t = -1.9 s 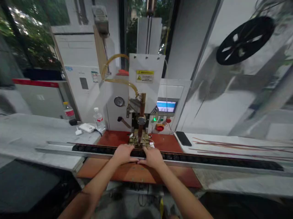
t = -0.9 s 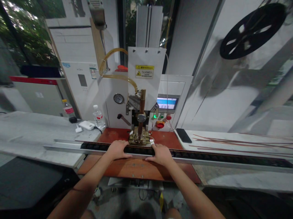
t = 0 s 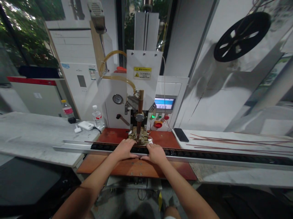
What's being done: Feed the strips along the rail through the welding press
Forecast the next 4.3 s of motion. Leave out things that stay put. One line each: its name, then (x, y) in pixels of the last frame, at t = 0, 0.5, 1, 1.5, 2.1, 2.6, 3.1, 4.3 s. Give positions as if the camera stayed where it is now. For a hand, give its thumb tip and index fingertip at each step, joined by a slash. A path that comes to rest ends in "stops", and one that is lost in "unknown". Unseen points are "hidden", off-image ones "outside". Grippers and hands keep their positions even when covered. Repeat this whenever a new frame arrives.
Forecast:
long aluminium rail with black inserts: (178, 156) (179, 156) (180, 156) (182, 156) (186, 156) (187, 156) stops
left hand: (138, 158)/(137, 144) (129, 156)/(126, 144) (133, 156)/(129, 147) (135, 159)/(133, 145) (131, 160)/(128, 147) (137, 159)/(132, 148) (134, 159)/(132, 146) (137, 159)/(133, 147)
right hand: (140, 159)/(147, 148) (145, 159)/(152, 149) (142, 160)/(149, 148) (140, 157)/(146, 147) (144, 158)/(150, 149) (144, 160)/(148, 148) (143, 158)/(150, 149) (149, 159)/(154, 148)

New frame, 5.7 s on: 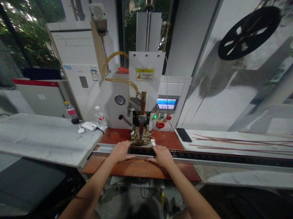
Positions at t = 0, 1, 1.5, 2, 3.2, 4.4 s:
thin copper strip: hidden hidden hidden (238, 145) (232, 141) (193, 152)
left hand: (135, 157)/(133, 144) (140, 158)/(136, 147) (140, 158)/(136, 148) (140, 158)/(136, 149) (140, 158)/(136, 148) (140, 154)/(140, 148)
right hand: (147, 160)/(152, 149) (154, 159)/(157, 149) (190, 142)/(190, 142) (194, 145)/(194, 146) (190, 137)/(189, 136) (148, 150)/(147, 151)

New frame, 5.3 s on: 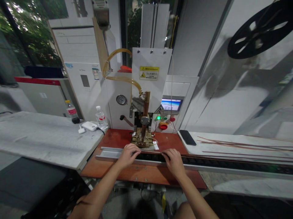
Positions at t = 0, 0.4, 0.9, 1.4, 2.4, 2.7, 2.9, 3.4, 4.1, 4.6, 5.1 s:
right hand: (163, 154)/(163, 154) (164, 152)/(163, 155) (164, 155)/(162, 156) (164, 156)/(162, 156) (162, 159)/(162, 156) (162, 159)/(162, 156) (156, 161)/(156, 152) (138, 165)/(141, 150) (136, 163)/(142, 153) (136, 163)/(141, 150) (139, 162)/(141, 143)

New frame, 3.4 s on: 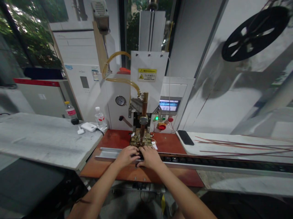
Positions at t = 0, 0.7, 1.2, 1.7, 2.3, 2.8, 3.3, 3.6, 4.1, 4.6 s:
thin copper strip: (200, 156) (198, 157) (198, 157) (199, 157) (198, 157) (197, 158) (194, 157) (194, 157) (194, 156) (195, 158)
left hand: (139, 158)/(139, 156) (140, 157)/(139, 157) (138, 151)/(139, 151) (140, 150)/(138, 151) (137, 149)/(136, 151) stops
right hand: (137, 165)/(140, 150) (135, 163)/(140, 153) (135, 163)/(140, 150) (138, 162)/(140, 144) (139, 164)/(145, 152) (137, 162)/(144, 152) (139, 164)/(143, 148) (145, 164)/(149, 150) (143, 162)/(149, 149) (142, 164)/(147, 151)

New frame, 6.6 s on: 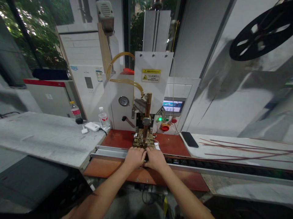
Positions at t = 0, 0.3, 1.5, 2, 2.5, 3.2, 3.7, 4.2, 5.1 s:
left hand: (146, 152)/(143, 153) (144, 150)/(142, 152) (141, 149)/(138, 151) (141, 149)/(139, 151) (141, 149)/(139, 152) (140, 149)/(138, 152) (140, 149)/(138, 152) (138, 150)/(136, 152) (142, 149)/(140, 151)
right hand: (143, 163)/(147, 153) (142, 162)/(148, 154) (141, 163)/(147, 152) (141, 162)/(148, 152) (137, 158)/(142, 152) (138, 161)/(143, 151) (138, 160)/(144, 152) (138, 162)/(146, 153) (138, 159)/(144, 151)

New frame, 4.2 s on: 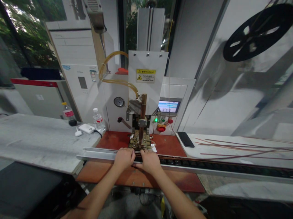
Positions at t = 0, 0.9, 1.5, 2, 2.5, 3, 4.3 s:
left hand: (134, 152)/(132, 154) (138, 151)/(136, 153) (135, 151)/(132, 154) (135, 152)/(132, 154) (134, 151)/(132, 154) (134, 152)/(132, 154) (136, 152)/(138, 148)
right hand: (134, 165)/(142, 155) (134, 161)/(140, 153) (137, 167)/(144, 153) (137, 166)/(144, 155) (144, 168)/(147, 152) (144, 163)/(150, 152) (134, 163)/(139, 152)

